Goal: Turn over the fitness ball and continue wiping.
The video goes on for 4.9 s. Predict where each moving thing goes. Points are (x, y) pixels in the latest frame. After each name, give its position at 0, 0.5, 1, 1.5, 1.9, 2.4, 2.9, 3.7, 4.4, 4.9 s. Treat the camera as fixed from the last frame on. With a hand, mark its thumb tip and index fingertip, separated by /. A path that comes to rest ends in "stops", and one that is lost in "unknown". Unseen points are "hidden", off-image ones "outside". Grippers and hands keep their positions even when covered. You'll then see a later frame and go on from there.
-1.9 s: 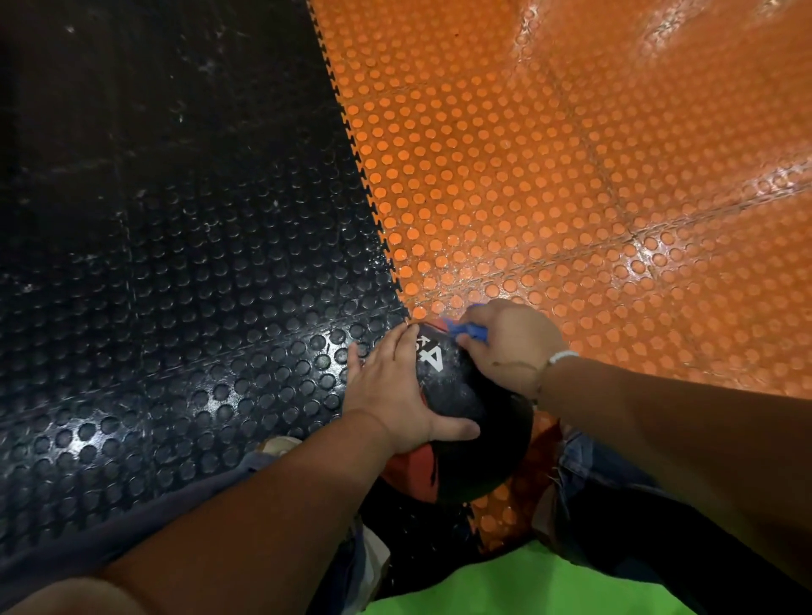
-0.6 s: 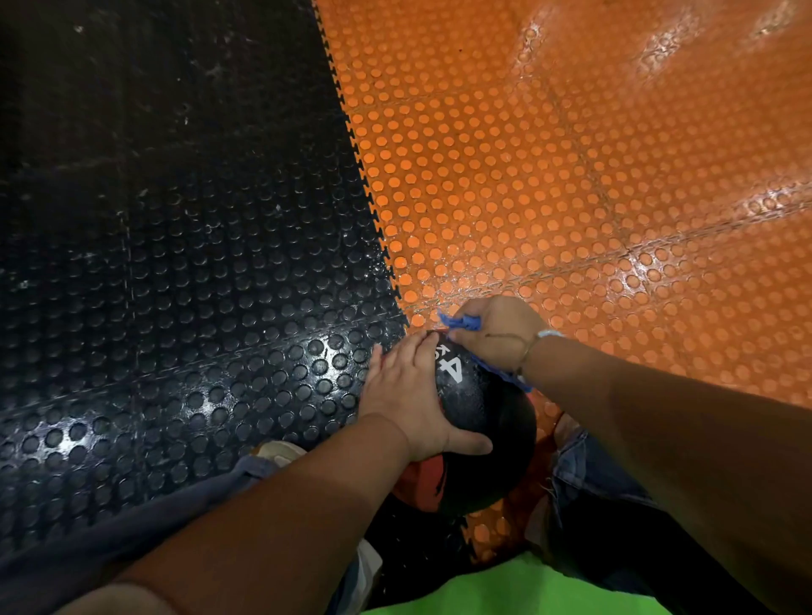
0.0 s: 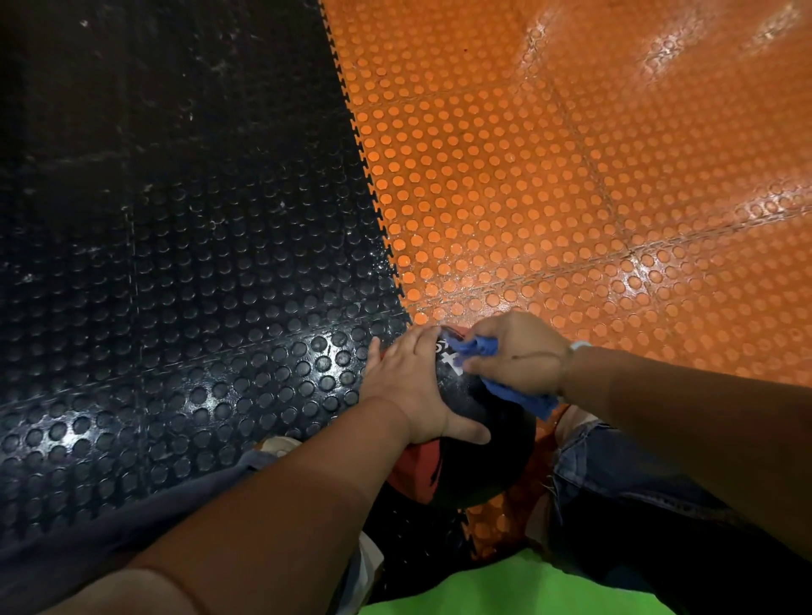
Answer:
red and black medicine ball: (449, 418) (448, 416) (450, 418) (454, 416) (447, 428) (447, 427) (445, 416) (451, 425) (448, 425) (456, 446)
blue cleaning cloth: (480, 353) (476, 372) (463, 344) (503, 341) (518, 348) (413, 357) (384, 328) (458, 346) (441, 334) (448, 362)
left hand: (489, 433)/(436, 316) (486, 429)/(431, 315) (492, 434)/(437, 319) (497, 434)/(442, 320) (489, 413)/(419, 322) (433, 349)/(411, 346) (398, 325)/(383, 317) (463, 346)/(460, 324) (449, 333)/(441, 313) (457, 364)/(456, 344)
right hand: (457, 363)/(459, 361) (459, 377)/(458, 363) (454, 346)/(456, 344) (487, 331)/(490, 333) (504, 273)/(502, 301) (476, 327)/(466, 321) (474, 338)/(471, 325) (480, 342)/(471, 327) (476, 347)/(470, 330) (490, 379)/(472, 353)

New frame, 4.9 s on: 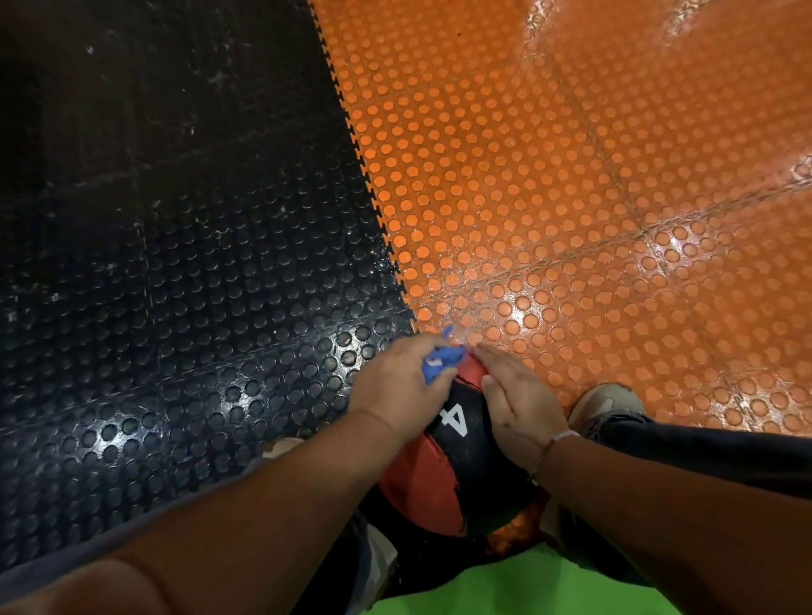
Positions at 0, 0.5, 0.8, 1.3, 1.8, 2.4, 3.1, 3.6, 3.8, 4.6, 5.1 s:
red and black medicine ball: (454, 444) (449, 444) (456, 452) (446, 461) (466, 464) (458, 471) (457, 470) (441, 474) (423, 472) (418, 459) (424, 458)
blue cleaning cloth: (443, 359) (428, 332) (463, 357) (423, 360) (464, 352) (444, 379) (470, 361) (481, 380) (434, 378) (425, 382) (467, 363)
left hand: (452, 360)/(451, 340) (433, 337)/(425, 319) (465, 357)/(461, 340) (424, 302)/(432, 319) (493, 475)/(399, 371) (488, 487)/(416, 366) (503, 493)/(418, 367) (460, 445)/(399, 365) (386, 383)/(374, 366) (378, 367)/(387, 371) (404, 370)/(400, 350)
right hand: (485, 375)/(472, 348) (476, 379)/(460, 349) (481, 384)/(468, 359) (418, 372)/(432, 316) (456, 356)/(442, 349) (444, 412)/(433, 407) (466, 378)/(450, 377) (462, 378)/(468, 368) (417, 405)/(408, 382) (419, 396)/(405, 365) (462, 351)/(456, 360)

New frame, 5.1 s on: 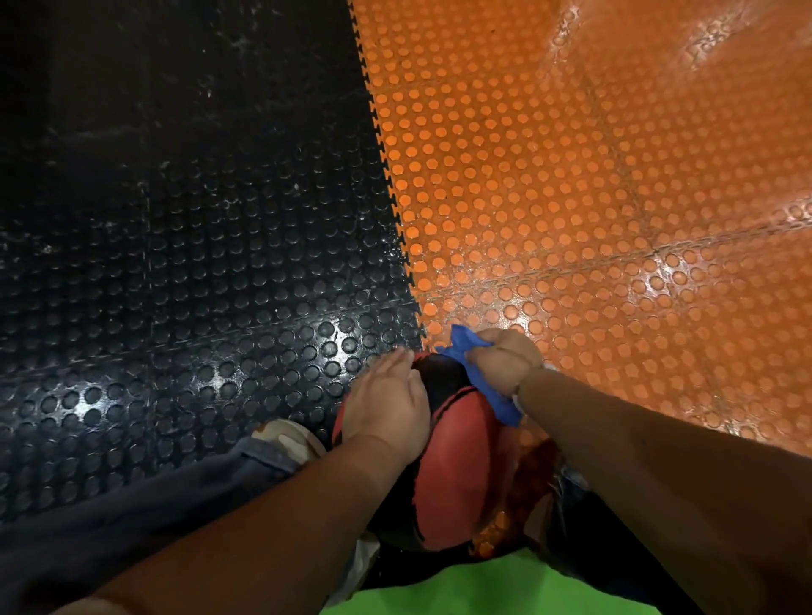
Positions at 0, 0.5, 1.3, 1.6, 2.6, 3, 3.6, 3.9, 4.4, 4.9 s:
red and black medicine ball: (429, 451) (424, 450) (423, 455) (424, 456) (404, 417) (407, 412) (402, 406) (405, 400) (412, 391) (410, 385)
blue cleaning cloth: (475, 361) (417, 348) (460, 359) (439, 366) (451, 351) (462, 346) (447, 347) (443, 332) (451, 333) (460, 318)
left hand: (413, 362)/(408, 342) (407, 366)/(402, 340) (420, 378)/(419, 346) (417, 380)/(415, 345) (397, 341)/(404, 311) (400, 348)/(404, 317) (385, 328)/(389, 306) (385, 328)/(384, 306) (391, 307)/(387, 291) (404, 306)/(403, 286)
right hand: (471, 349)/(464, 358) (422, 348)/(408, 351) (475, 370)/(447, 362) (465, 385)/(429, 369) (470, 369)/(437, 343) (474, 364)/(451, 341) (452, 367)/(429, 328) (444, 356)/(423, 325) (459, 345)/(437, 323) (473, 330)/(448, 304)

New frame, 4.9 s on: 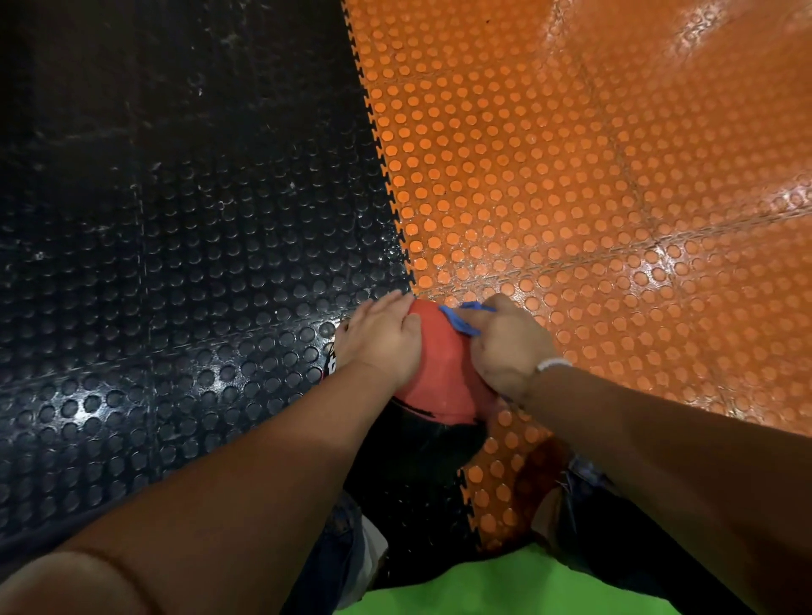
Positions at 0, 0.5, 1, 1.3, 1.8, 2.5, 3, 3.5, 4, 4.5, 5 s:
red and black medicine ball: (416, 387) (421, 386) (418, 389) (413, 382) (423, 388) (424, 383) (413, 374) (419, 373) (420, 372) (410, 359) (408, 360)
blue cleaning cloth: (464, 317) (452, 324) (498, 334) (453, 332) (460, 306) (484, 330) (444, 320) (451, 336) (476, 326) (431, 335) (416, 347)
left hand: (407, 306)/(405, 285) (406, 306)/(404, 286) (409, 306)/(405, 285) (377, 299)/(378, 284) (408, 328)/(410, 291) (402, 306)/(410, 287) (390, 288)/(401, 276) (393, 287)/(402, 274) (395, 283)/(401, 273) (382, 274)/(379, 274) (377, 280)/(374, 274)
right hand: (478, 329)/(452, 302) (461, 341)/(437, 312) (505, 360)/(481, 321) (464, 351)/(441, 305) (456, 309)/(454, 312) (479, 305)/(476, 280) (430, 325)/(436, 279) (446, 343)/(443, 329) (470, 323)/(467, 302) (431, 353)/(418, 341) (424, 372)/(410, 360)

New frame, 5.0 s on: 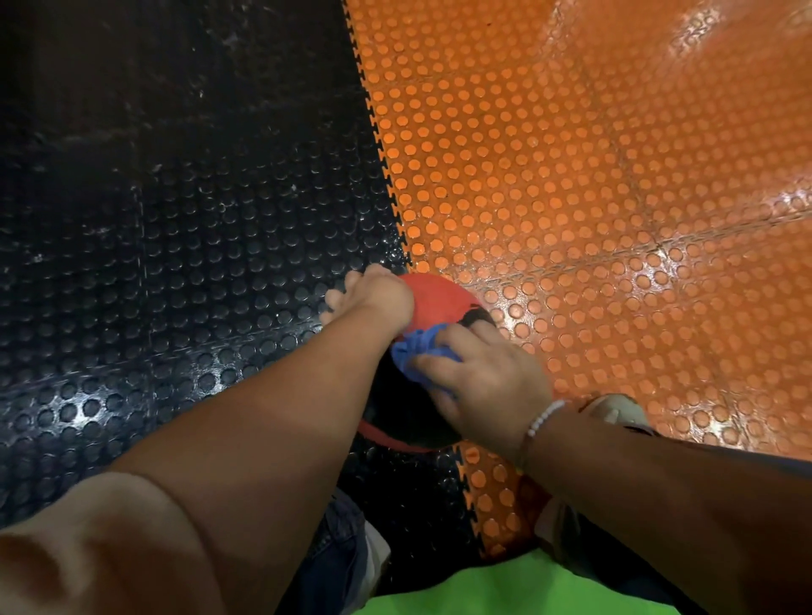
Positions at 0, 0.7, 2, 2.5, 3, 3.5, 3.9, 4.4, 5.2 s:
red and black medicine ball: (411, 364) (419, 370) (434, 431) (440, 440) (439, 447) (445, 377) (452, 365) (451, 366) (443, 374)
blue cleaning cloth: (421, 351) (438, 333) (484, 367) (506, 378) (532, 395) (539, 366) (478, 296) (501, 307) (467, 296)
left hand: (380, 282)/(377, 277) (383, 282)/(384, 279) (422, 380)/(404, 345) (438, 405)/(425, 372) (367, 390)/(401, 439) (394, 339)/(376, 347) (448, 311)/(432, 271) (450, 318)/(436, 276) (413, 307)/(420, 294)
right hand: (429, 376)/(415, 364) (430, 328)/(427, 304) (479, 360)/(474, 342) (496, 353)/(495, 362) (493, 354)/(509, 373) (521, 306)/(514, 342) (480, 298)/(467, 277) (501, 295)/(497, 290) (472, 300)/(466, 289)

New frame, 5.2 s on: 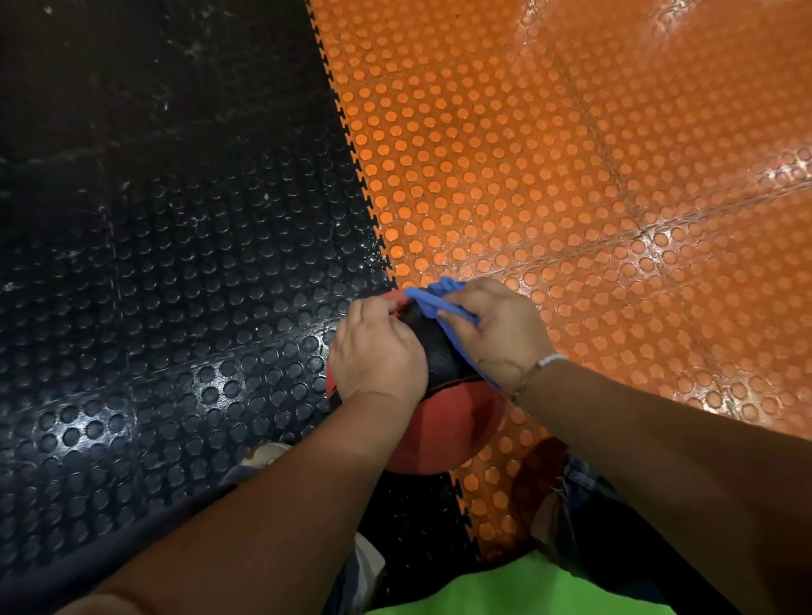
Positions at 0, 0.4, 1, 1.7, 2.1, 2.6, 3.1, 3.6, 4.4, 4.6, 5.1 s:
red and black medicine ball: (421, 383) (416, 394) (427, 384) (416, 391) (427, 397) (428, 397) (412, 400) (423, 404) (431, 428) stops
blue cleaning cloth: (440, 302) (414, 312) (454, 291) (415, 300) (442, 314) (480, 321) (497, 344) (421, 328) (460, 332) (435, 355) (419, 339)
left hand: (385, 316)/(393, 302) (390, 346)/(400, 337) (412, 317)/(422, 308) (392, 325)/(372, 274) (427, 343)/(406, 304) (413, 342)/(406, 301) (373, 351)/(374, 312) (397, 359)/(398, 320) (384, 361)/(364, 338) (377, 363)/(360, 337) (382, 363)/(367, 337)
right hand: (445, 306)/(439, 294) (414, 316)/(390, 297) (462, 283)/(452, 284) (429, 302)/(413, 292) (453, 324)/(432, 322) (486, 310)/(472, 310) (483, 310)/(470, 302) (422, 329)/(398, 321) (468, 330)/(446, 324) (444, 361)/(422, 349) (426, 342)/(398, 339)

